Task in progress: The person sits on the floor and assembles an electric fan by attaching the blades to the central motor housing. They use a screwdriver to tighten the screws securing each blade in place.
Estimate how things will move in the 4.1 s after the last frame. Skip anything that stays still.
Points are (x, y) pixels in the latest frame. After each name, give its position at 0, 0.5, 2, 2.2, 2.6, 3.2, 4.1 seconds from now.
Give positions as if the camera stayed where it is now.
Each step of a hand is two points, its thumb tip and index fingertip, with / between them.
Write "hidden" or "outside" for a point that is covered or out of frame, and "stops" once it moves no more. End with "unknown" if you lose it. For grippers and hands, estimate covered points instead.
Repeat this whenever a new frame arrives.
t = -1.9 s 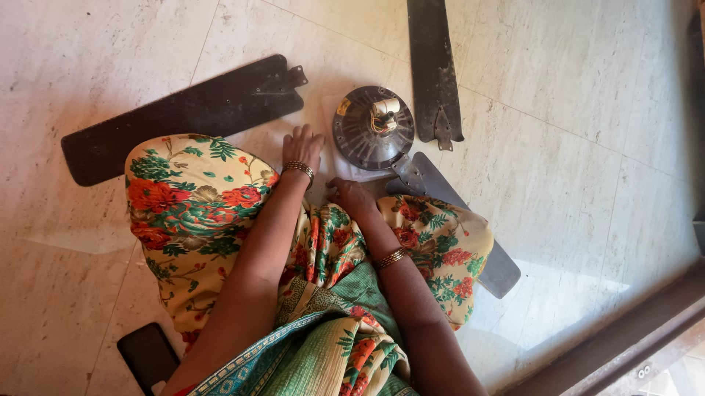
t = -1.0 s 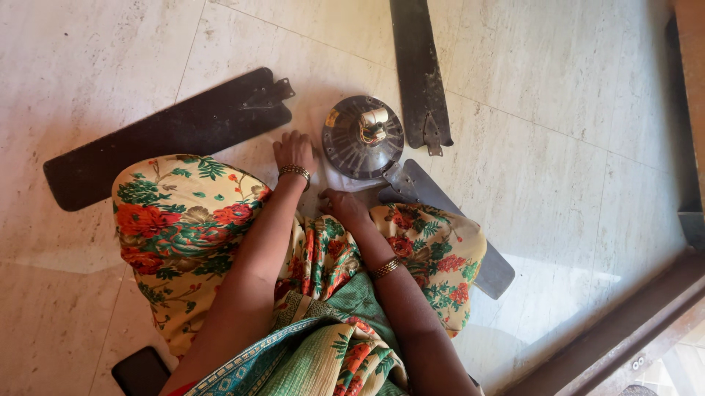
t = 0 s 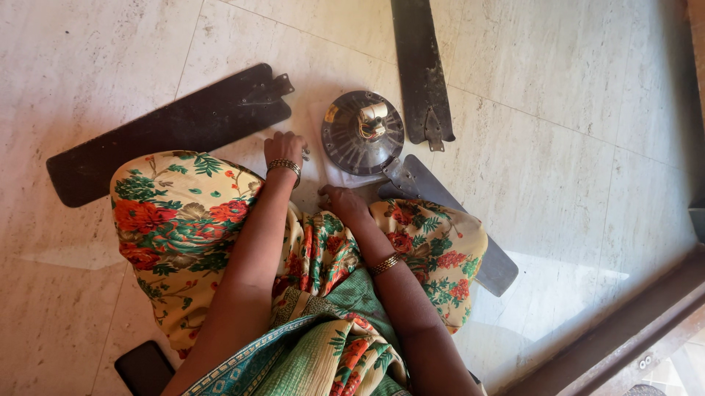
left hand: (300, 144)/(302, 147) (283, 152)/(282, 150) (305, 180)/(307, 176) (304, 174)/(305, 177) (296, 155)/(300, 156) (296, 158)/(290, 148) (308, 158)/(303, 146)

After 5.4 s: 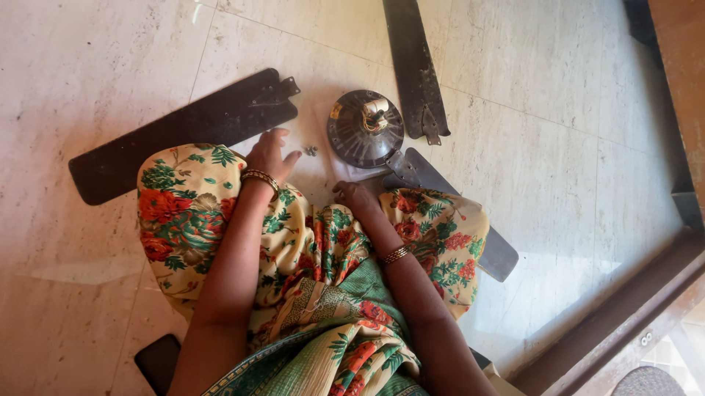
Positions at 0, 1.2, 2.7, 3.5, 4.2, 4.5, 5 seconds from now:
dark fan blade: (455, 201) (454, 213) (268, 279) (179, 66) (177, 109) (172, 122) (178, 116)
yellow-handled screwdriver: hidden hidden hidden (424, 217) (417, 160) stops
left hand: (299, 153)/(286, 131) (316, 202)/(322, 194) (316, 201)/(281, 149) (235, 88)/outside (232, 127)/(196, 49) (235, 135)/(201, 61) (232, 126)/(207, 73)
right hand: (335, 200)/(336, 190) (419, 175)/(428, 167) (285, 363)/(272, 366) (369, 196)/(367, 193) (414, 161)/(415, 159) (410, 163)/(411, 161) (412, 157)/(413, 154)

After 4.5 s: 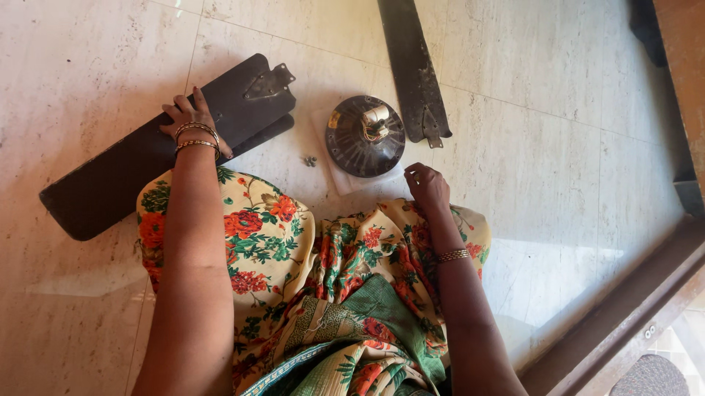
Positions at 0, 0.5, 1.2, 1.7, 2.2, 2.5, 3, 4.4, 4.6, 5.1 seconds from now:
dark fan blade: (167, 148) (173, 142) (165, 134) (153, 133) (153, 133) (153, 133) (153, 133) hidden hidden hidden
dark fan blade: (413, 64) (413, 64) (410, 47) (415, 48) (412, 63) (392, 30) (210, 58) (153, 136) stops
yellow-handled screwdriver: (412, 174) (413, 171) (425, 171) (426, 157) (430, 173) (415, 182) (356, 177) (369, 170) (364, 169) (355, 175)
left hand: (231, 156)/(194, 85) (228, 147)/(200, 96) (237, 132)/(214, 99) (242, 129)/(224, 102) (250, 131)/(238, 110) (275, 135)/(263, 114) (245, 118)/(239, 106) (298, 140)/(283, 123) (323, 179)/(319, 170) (350, 228)/(347, 211)
right hand: (407, 174)/(408, 172) (409, 169)/(410, 166) (432, 134)/(426, 140) (446, 123)/(441, 127) (449, 141)/(446, 144) (432, 152)/(430, 152) (342, 146)/(339, 151) (359, 169)/(361, 163) (357, 174)/(359, 168) (352, 182)/(353, 175)

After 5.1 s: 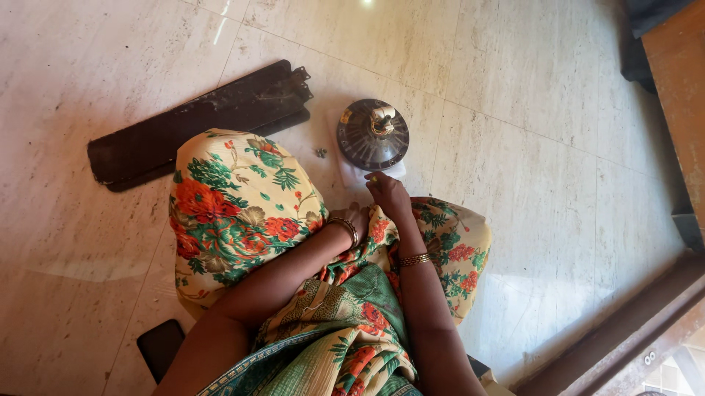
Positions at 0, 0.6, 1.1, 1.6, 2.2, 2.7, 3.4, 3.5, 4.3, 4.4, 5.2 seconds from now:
round fan motor housing: (372, 134) (372, 134) (372, 134) (372, 134) (372, 134) (378, 134) (380, 129) (381, 133) (387, 126) stops
yellow-handled screwdriver: (372, 179) (353, 190) (360, 195) (355, 193) (416, 171) (412, 172) (418, 150) (419, 147) (427, 145) (432, 149) (427, 145)
white plastic box: (352, 174) (352, 174) (352, 174) (352, 174) (352, 174) (362, 178) (374, 177) (379, 180) (389, 170) stops
left hand: (361, 229)/(360, 214) (360, 233)/(360, 222) (344, 222)/(355, 208) (296, 116)/(284, 104) (337, 127)/(329, 122) (351, 123)/(339, 105) (359, 135)/(333, 144) (362, 143)/(331, 156) (342, 212)/(339, 200) stops
right hand: (368, 185)/(370, 179) (347, 195)/(356, 190) (360, 201)/(362, 192) (355, 197)/(355, 190) (408, 171)/(412, 184) (402, 180)/(412, 178) (415, 162)/(422, 152) (417, 155)/(423, 149) (421, 146)/(431, 143) (425, 146)/(435, 144) (427, 147)/(442, 135)

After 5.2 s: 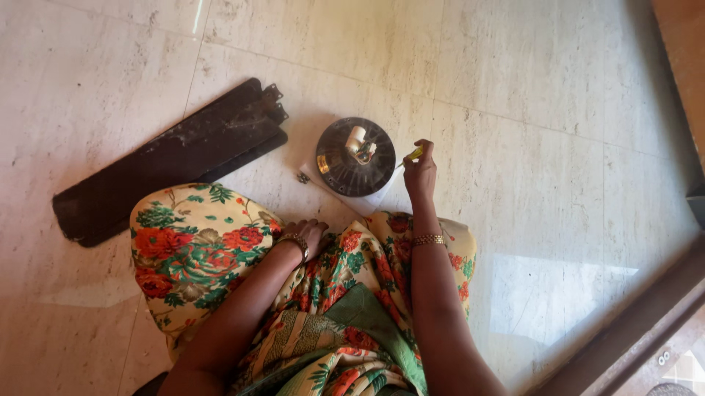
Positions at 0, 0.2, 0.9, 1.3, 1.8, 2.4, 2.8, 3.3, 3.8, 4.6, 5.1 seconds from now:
dark fan blade: (170, 161) (170, 161) (170, 161) (170, 161) (170, 163) (164, 164) (176, 154) (190, 166) stops
yellow-handled screwdriver: (412, 156) (442, 154) (416, 157) (411, 159) (433, 166) (432, 167) (438, 167) (435, 170) (403, 154) (395, 136) (411, 154)
left hand: (330, 239)/(325, 227) (329, 238)/(324, 227) (328, 240)/(323, 228) (324, 238)/(324, 225) (253, 153)/(216, 90) (250, 152)/(224, 79) (262, 177)/(266, 102) (274, 190)/(277, 117) (278, 187)/(276, 114) stops
right hand: (412, 158)/(425, 144) (437, 153)/(455, 145) (413, 158)/(428, 143) (405, 160)/(419, 145) (430, 162)/(451, 153) (427, 165)/(443, 157) (434, 166)/(452, 159) (430, 169)/(436, 163) (388, 153)/(401, 144) (388, 136)/(394, 138) (397, 151)/(400, 153)

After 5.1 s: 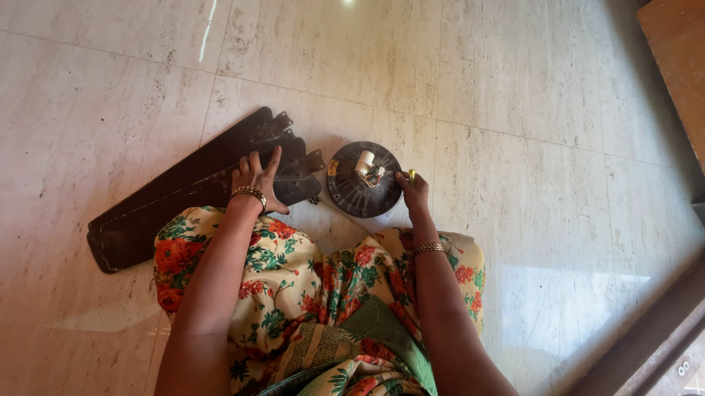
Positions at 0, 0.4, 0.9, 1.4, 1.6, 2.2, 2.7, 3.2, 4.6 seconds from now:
dark fan blade: (204, 205) (205, 202) (205, 197) (209, 198) stops
yellow-handled screwdriver: (411, 176) (411, 186) (411, 186) (411, 188) (410, 187) (410, 188) (408, 189) (439, 187) (414, 213)
left hand: (285, 215)/(277, 145) (286, 218)/(281, 149) (284, 217)/(287, 150) (285, 215)/(289, 149) (286, 216)/(290, 150) stops
right hand: (398, 174)/(400, 175) (397, 184)/(403, 185) (398, 186)/(404, 187) (398, 187)/(405, 188) (398, 186)/(404, 190) (398, 186)/(404, 190) (400, 187)/(407, 188) (431, 191)/(441, 187) (323, 227)/(316, 210)

